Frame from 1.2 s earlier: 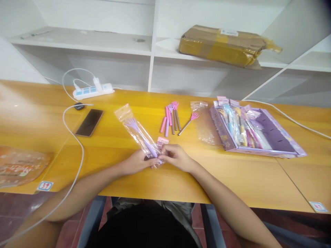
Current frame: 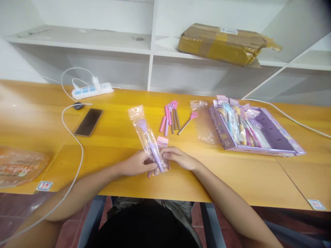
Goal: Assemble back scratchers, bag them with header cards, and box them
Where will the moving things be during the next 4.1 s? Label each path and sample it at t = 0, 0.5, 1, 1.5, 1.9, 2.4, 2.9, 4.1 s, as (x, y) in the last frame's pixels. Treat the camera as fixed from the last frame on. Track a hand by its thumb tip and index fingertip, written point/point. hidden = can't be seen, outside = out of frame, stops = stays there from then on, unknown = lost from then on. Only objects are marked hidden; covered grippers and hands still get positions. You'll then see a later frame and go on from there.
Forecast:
purple back scratcher in clear plastic bag: (149, 141) (158, 172) (150, 188) (150, 190) (149, 192) (148, 191) (152, 193) (151, 193)
left hand: (161, 166)/(162, 166) (156, 156)/(154, 158) (153, 149)/(153, 145) (153, 153)/(157, 147) (152, 145)/(152, 147) (153, 145)/(151, 144) (154, 148)/(154, 144) (157, 157)/(158, 149)
right hand: (163, 155)/(161, 162) (158, 161)/(156, 161) (162, 148)/(164, 152) (164, 144)/(166, 140) (165, 141)/(170, 144) (164, 148)/(164, 150) (162, 146)/(165, 147) (162, 147)/(161, 145)

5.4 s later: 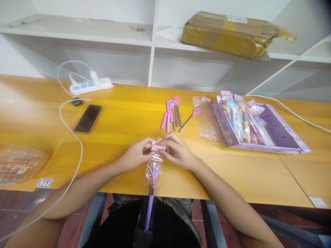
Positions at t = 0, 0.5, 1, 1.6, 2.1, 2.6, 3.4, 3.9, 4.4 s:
small pink header card: (158, 147) (158, 149) (157, 152) (157, 153) (155, 156) (155, 157) (158, 156) (157, 157) (158, 159)
left hand: (157, 154)/(158, 147) (157, 154)/(158, 147) (156, 153)/(158, 146) (156, 154)/(159, 146) (153, 145)/(158, 145) (153, 146)/(158, 145) (159, 158)/(160, 149) (162, 163)/(163, 153) (160, 157)/(163, 155)
right hand: (162, 152)/(156, 145) (165, 148)/(160, 147) (163, 150)/(159, 150) (162, 156)/(156, 151) (162, 157)/(156, 151) (161, 160)/(155, 154) (165, 149)/(158, 148) (164, 155)/(157, 152) (165, 154)/(161, 157)

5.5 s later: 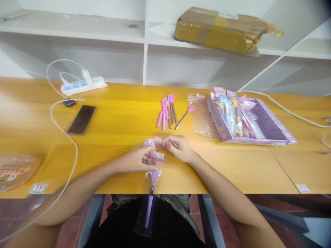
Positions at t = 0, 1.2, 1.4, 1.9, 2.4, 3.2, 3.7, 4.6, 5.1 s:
purple back scratcher in clear plastic bag: (152, 192) (241, 116) (246, 115) (251, 119) stops
purple handle grip: (164, 122) (164, 122) (164, 122) (164, 122) (165, 120) (138, 133) (144, 140) (145, 138) (147, 140)
telescopic metal rod with purple claw: (169, 113) (169, 113) (169, 113) (169, 113) (169, 113) (169, 113) (169, 112) (179, 112) (175, 112)
left hand: (157, 171)/(158, 159) (146, 144)/(146, 139) (147, 146)/(148, 142) (146, 144)/(148, 145) (147, 146)/(150, 148) (143, 134)/(144, 139) (147, 138)/(146, 147) (148, 137)/(145, 145) unknown
right hand: (163, 143)/(164, 148) (234, 116)/(234, 114) (241, 116)/(242, 110) (187, 123)/(181, 119) (167, 130)/(162, 128) (170, 121)/(172, 123) (166, 123)/(171, 127) (173, 123)/(174, 127) (175, 116)/(179, 120)

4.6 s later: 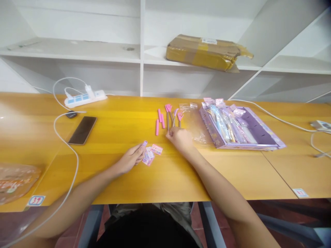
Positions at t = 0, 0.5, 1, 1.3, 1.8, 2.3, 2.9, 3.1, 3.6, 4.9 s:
purple handle grip: (143, 146) (144, 147) (146, 148) (146, 149) (146, 149) (147, 152) (148, 155) (148, 155) (147, 154) (144, 152)
telescopic metal rod with purple claw: (174, 121) (171, 122) (169, 120) (174, 118) (179, 133) (174, 138) (176, 142) (176, 142) (174, 141) (166, 143)
right hand: (170, 132)/(172, 135) (171, 125)/(176, 129) (168, 129)/(173, 134) (172, 125)/(174, 132) (172, 127)/(169, 135) (165, 134)/(161, 143) (167, 137)/(154, 144) (166, 138)/(153, 145) (163, 139)/(151, 146) (184, 124)/(181, 134)

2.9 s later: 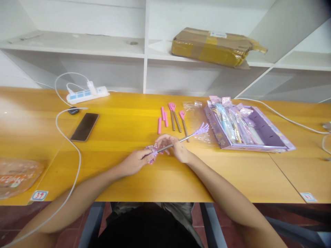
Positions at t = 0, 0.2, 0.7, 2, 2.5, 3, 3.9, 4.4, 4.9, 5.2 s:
telescopic metal rod with purple claw: (180, 141) (180, 141) (178, 141) (170, 142) (169, 142) (168, 142) (167, 144) stops
left hand: (155, 155)/(155, 163) (155, 155)/(155, 163) (154, 154)/(156, 161) (151, 151)/(153, 153) stops
right hand: (170, 136)/(157, 143) (170, 136)/(156, 144) (167, 138)/(153, 145) (188, 123)/(185, 133) (186, 124)/(183, 135) (184, 125)/(180, 136) (180, 128)/(177, 138) (178, 129)/(176, 139) stops

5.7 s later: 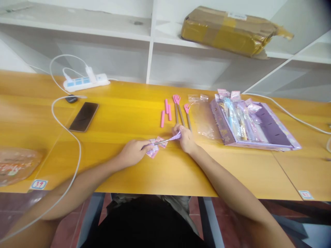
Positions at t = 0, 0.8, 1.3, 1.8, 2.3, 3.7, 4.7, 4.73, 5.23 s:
purple handle grip: (148, 145) (148, 146) (148, 145) (144, 142) (103, 136) (144, 154) (143, 155) (143, 155) (108, 145)
telescopic metal rod with purple claw: (168, 140) (168, 141) (166, 138) (159, 140) (174, 142) (171, 150) (162, 154) (162, 154) (170, 147)
left hand: (152, 145)/(155, 147) (153, 146)/(153, 150) (154, 143)/(157, 145) (146, 146)/(144, 147) (111, 139)/(111, 141) (143, 155)/(146, 152) (146, 158)/(145, 154) (146, 157)/(145, 154) (106, 146)/(108, 148)
right hand: (180, 125)/(177, 136) (178, 127)/(177, 137) (175, 128)/(171, 129) (168, 139)/(167, 141) (241, 150)/(227, 144) (193, 152)/(189, 148) (171, 155)/(172, 158) (172, 156)/(172, 158) (231, 157)/(223, 148)

